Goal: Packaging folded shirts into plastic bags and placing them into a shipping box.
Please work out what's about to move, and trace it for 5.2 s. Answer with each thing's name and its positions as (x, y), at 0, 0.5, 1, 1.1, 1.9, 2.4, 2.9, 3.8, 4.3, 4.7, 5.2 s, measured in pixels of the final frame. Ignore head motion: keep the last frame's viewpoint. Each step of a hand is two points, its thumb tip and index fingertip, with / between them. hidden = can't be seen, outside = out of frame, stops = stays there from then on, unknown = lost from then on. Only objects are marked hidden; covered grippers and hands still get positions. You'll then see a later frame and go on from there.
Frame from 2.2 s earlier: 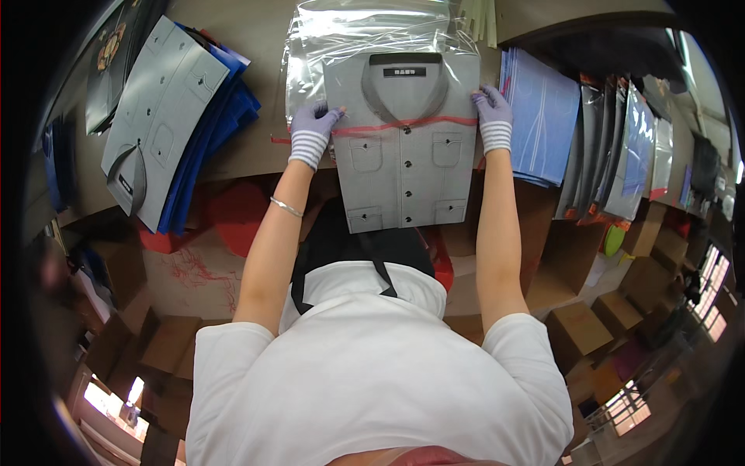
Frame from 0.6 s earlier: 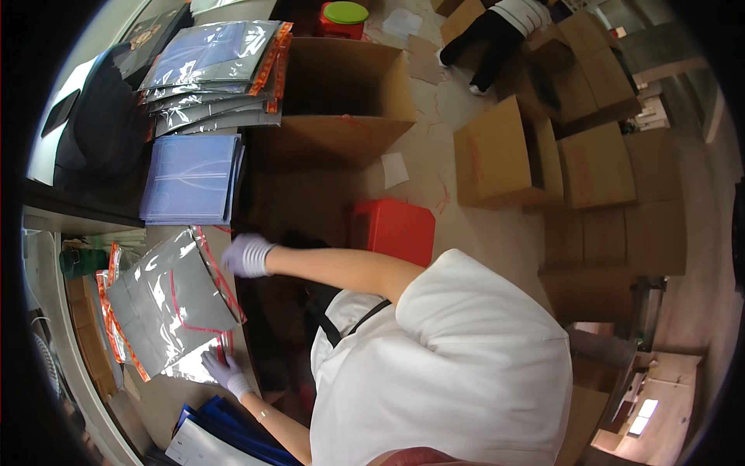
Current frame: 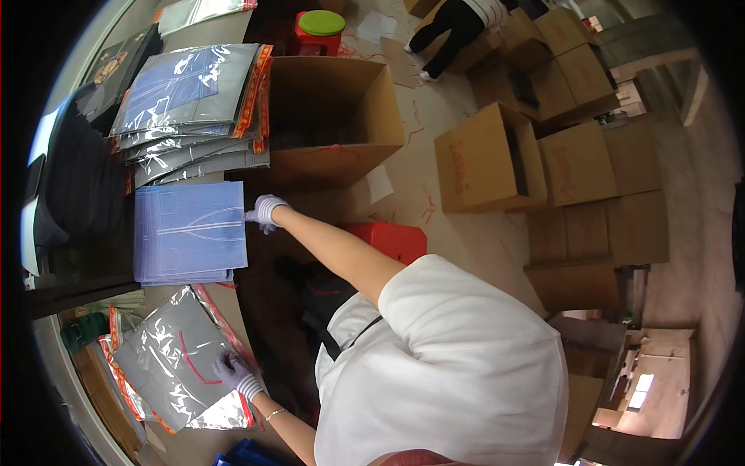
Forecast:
grey paper shirt: (177, 359) (177, 359) (178, 358) (172, 369) (207, 352) (207, 352) (207, 352) (207, 352) (192, 385) (189, 402) (141, 120)
clear plastic bag with orange header: (177, 359) (183, 371) (193, 426) (187, 414) (204, 390) (220, 426) (226, 418) (219, 444) (193, 444) outside (128, 131)
blue paper jeans: (196, 227) (208, 236) (265, 342) (262, 323) (203, 379) (213, 398) (213, 398) (213, 398) (196, 411) (192, 424) (140, 140)
left hand: (231, 358)/(225, 358) (227, 363)/(225, 361) (218, 365)/(215, 361) (225, 367)/(223, 364) (248, 391)/(239, 389) (286, 390)/(287, 382) (277, 384)/(280, 380) (264, 433)/(249, 418) (257, 433)/(244, 424) (252, 427)/(241, 417) (264, 437)/(251, 438)
right hand: (237, 219)/(256, 224) (261, 213)/(262, 217) (322, 310)/(324, 310) (322, 308)/(325, 308) (241, 363)/(241, 358) (281, 365)/(274, 364) (285, 385)/(279, 384) (231, 339)/(236, 343) (181, 354)/(173, 332) (175, 368)/(173, 357) (200, 57)/(183, 50)

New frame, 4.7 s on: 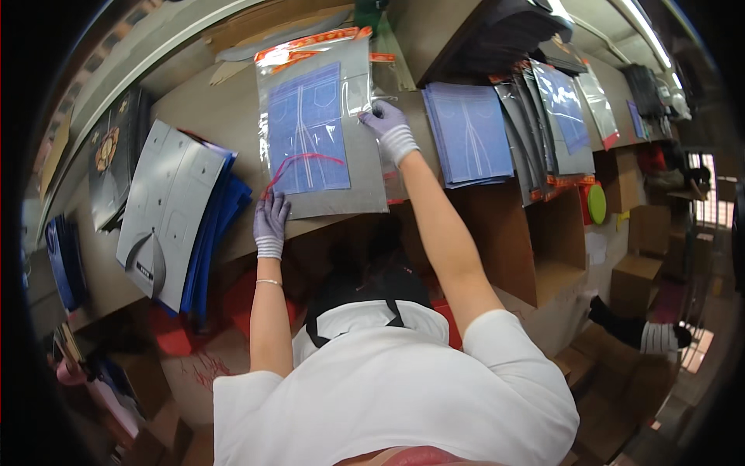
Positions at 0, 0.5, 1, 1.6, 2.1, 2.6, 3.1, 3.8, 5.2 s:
grey paper shirt: (322, 130) (592, 123) (550, 111) (559, 126) stops
clear plastic bag with orange header: (320, 123) (591, 118) (547, 108) (558, 122) stops
blue paper jeans: (307, 130) (590, 125) hidden hidden hidden hidden hidden hidden hidden
grey paper shirt: (169, 210) (169, 210) (163, 215) (215, 223) (488, 208) (390, 223) (421, 280) (395, 247) (391, 225)
clear plastic bag with orange header: hidden (310, 125) (310, 125) (310, 125) (318, 143) (307, 142) (313, 153) (313, 131) (311, 112)
left hand: (258, 208)/(265, 194) (255, 222)/(246, 205) (196, 223)/(181, 210) (290, 289)/(287, 276) (336, 190)/(339, 187) (313, 146)/(313, 144) (309, 161)/(301, 162) (273, 214)/(272, 208) (278, 170)/(281, 172)
right hand: (360, 120)/(367, 120) (616, 150)/(617, 136) (523, 123)/(521, 110) (263, 203)/(272, 195) (509, 293)/(519, 281) (441, 303)/(442, 293) (499, 309)/(500, 296) (427, 290)/(426, 285) (400, 278)/(399, 281)

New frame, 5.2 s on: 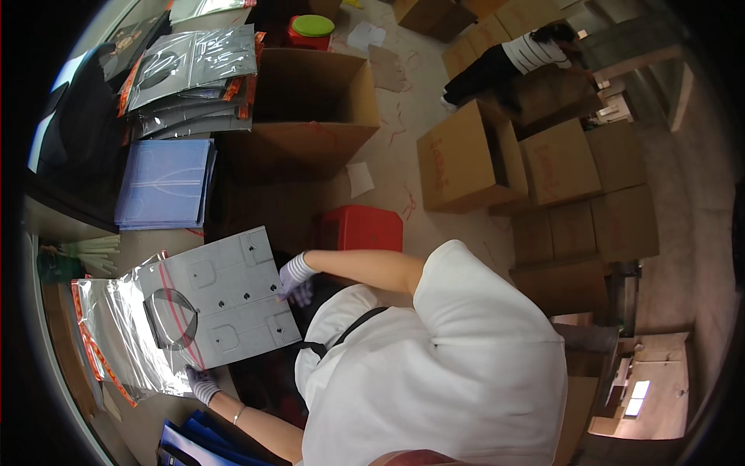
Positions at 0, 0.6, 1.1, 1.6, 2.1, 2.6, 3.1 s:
grey paper shirt: (221, 301) (214, 315) (207, 316) (201, 304) (162, 281) (163, 318) (163, 318)
clear plastic bag with orange header: (137, 326) (135, 321) (140, 320) (190, 302) (151, 295) (163, 315) (154, 322)
clear plastic bag with orange header: hidden hidden hidden hidden (146, 361) (144, 245) (140, 244)
left hand: (182, 369)/(186, 364) (178, 372)/(181, 368) (182, 375)/(182, 375) (256, 360)/(255, 361) (250, 367)/(255, 366) (200, 330)/(196, 329) (204, 334)/(199, 335)
right hand: (279, 297)/(286, 295) (152, 253)/(152, 243) (169, 257)/(166, 254) (251, 252)/(250, 251) (213, 274)/(205, 274) (190, 256)/(187, 256) (199, 159)/(204, 146)

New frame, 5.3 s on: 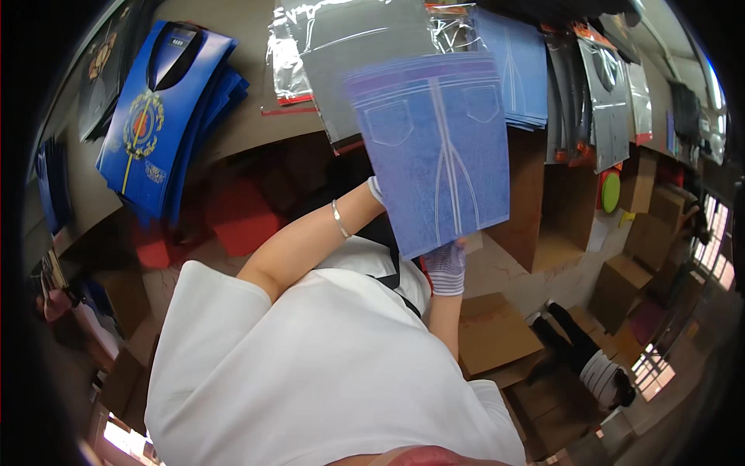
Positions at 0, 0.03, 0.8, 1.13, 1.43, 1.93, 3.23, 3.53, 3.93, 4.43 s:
grey paper shirt: (367, 47) (367, 47) (367, 47) (367, 47) (367, 47) (367, 47) (344, 44) (363, 14) (574, 182) (640, 116)
clear plastic bag with orange header: (367, 47) (367, 47) (381, 40) (386, 64) (377, 74) (367, 78) (346, 42) (350, 14) (534, 163) (608, 109)
blue paper jeans: (435, 151) (440, 147) (421, 154) (379, 53) (368, 54) (368, 54) (345, 35) (339, 16) (495, 155) (624, 120)
left hand: (424, 142)/(446, 142) (426, 144)/(448, 143) (391, 82)/(388, 78) (388, 98)/(386, 91) (312, 138)/(322, 145) (315, 143)/(323, 144) (257, 119)/(273, 99) (283, 93)/(283, 57) (492, 103)/(517, 93) (595, 97)/(586, 93)
right hand: (466, 231)/(461, 206) (456, 230)/(454, 208) (440, 219)/(436, 209) (409, 98)/(400, 89) (401, 150)/(399, 143) (328, 151)/(327, 144) (402, 76)/(418, 79) (394, 92)/(399, 73) (550, 235)/(562, 218) (648, 135)/(649, 135)

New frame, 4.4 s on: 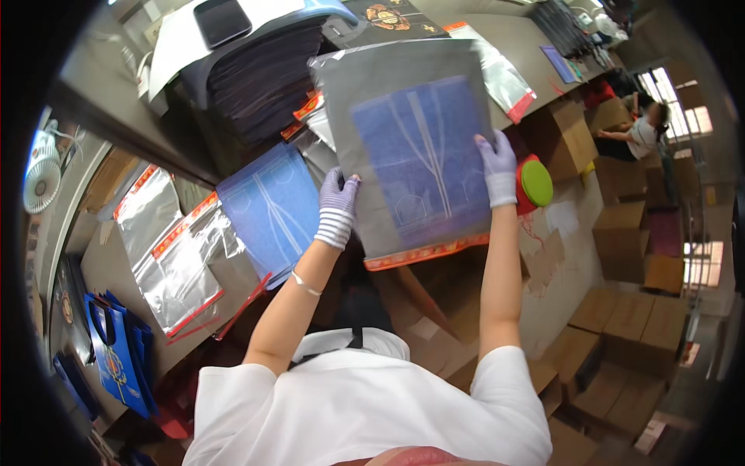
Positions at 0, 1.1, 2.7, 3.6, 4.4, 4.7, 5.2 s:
stack of bagged paper shirts: (320, 128) (418, 165) (398, 89) (448, 176) (462, 263) (439, 278) (432, 280)
left hand: (359, 175)/(355, 174) (370, 176)/(345, 178) (336, 151)/(332, 127) (391, 141)/(380, 138) (443, 240)/(433, 233) (434, 252)/(424, 250) (425, 256)/(416, 252)
right hand: (476, 137)/(486, 128) (496, 177)/(464, 181) (482, 97)/(463, 90) (515, 218)/(518, 204) (470, 292)/(468, 291) (452, 291)/(454, 294) (423, 314)/(427, 320)

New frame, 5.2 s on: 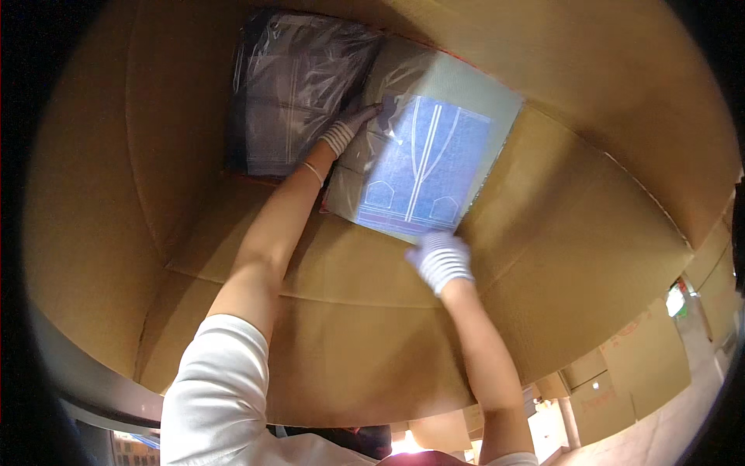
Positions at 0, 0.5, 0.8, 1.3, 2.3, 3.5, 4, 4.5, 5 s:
stack of bagged paper shirts: (425, 142) (433, 127) (434, 125) (421, 153) hidden hidden hidden hidden hidden
blue paper shirt with gold emblem: hidden hidden hidden hidden outside hidden (155, 385) (255, 417) (228, 406)
clear plastic bag with orange header: (158, 370) (158, 370) (158, 370) (158, 370) (158, 370) (166, 427) (163, 404) (159, 378) (153, 410)
left hand: (384, 106)/(372, 93) (381, 108)/(358, 91) (386, 123)/(378, 99) (469, 211)/(466, 198) (225, 419)/(223, 419) unknown
right hand: (421, 242)/(434, 241) (412, 202)/(425, 199) (433, 173)/(476, 150) (399, 246)/(397, 227) (259, 416)/(256, 409) (167, 421)/(153, 422) (223, 449)/(216, 447) (307, 459)/(310, 457) (284, 439)/(277, 435)

